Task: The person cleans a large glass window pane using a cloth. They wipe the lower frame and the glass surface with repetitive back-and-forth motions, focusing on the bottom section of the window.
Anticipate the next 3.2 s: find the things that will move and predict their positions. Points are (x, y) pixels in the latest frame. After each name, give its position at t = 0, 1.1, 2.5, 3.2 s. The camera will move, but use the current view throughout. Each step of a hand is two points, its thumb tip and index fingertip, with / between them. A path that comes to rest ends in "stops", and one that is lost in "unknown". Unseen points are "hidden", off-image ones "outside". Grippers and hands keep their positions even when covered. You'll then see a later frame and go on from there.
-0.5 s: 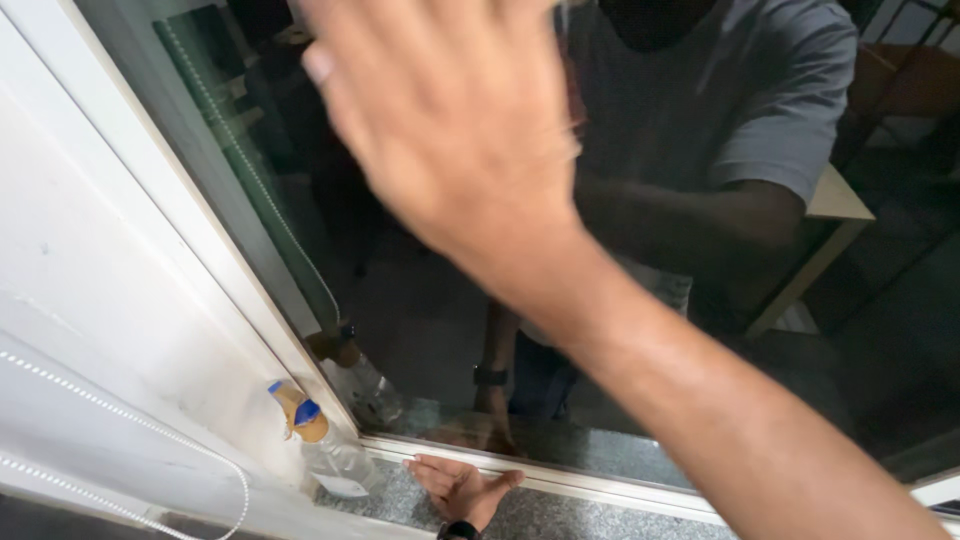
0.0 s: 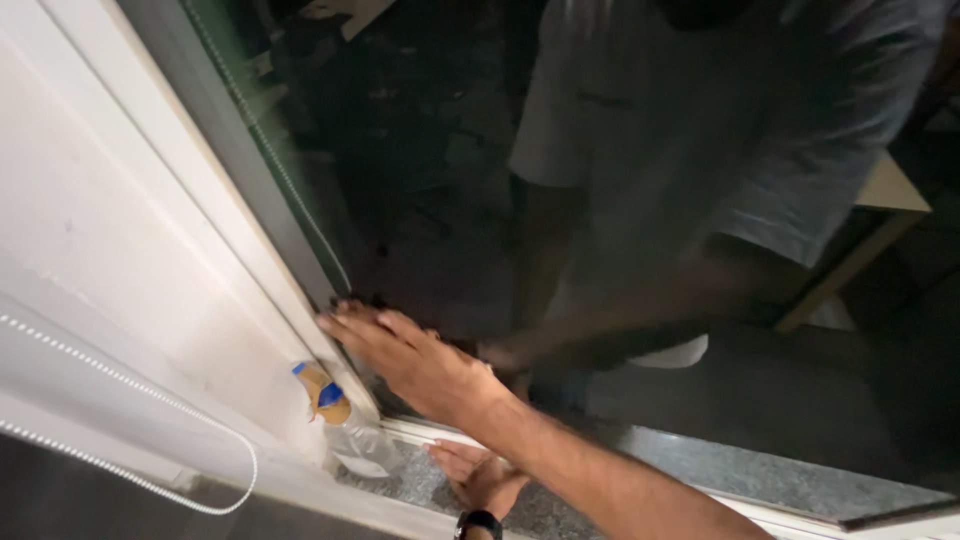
beige and brown cloth: (429, 336) (597, 445) outside outside
left hand: (535, 450)/(442, 437) (540, 452)/(442, 432) (527, 462)/(451, 439) outside
right hand: (382, 354)/(331, 316) (580, 480)/(539, 445) outside outside

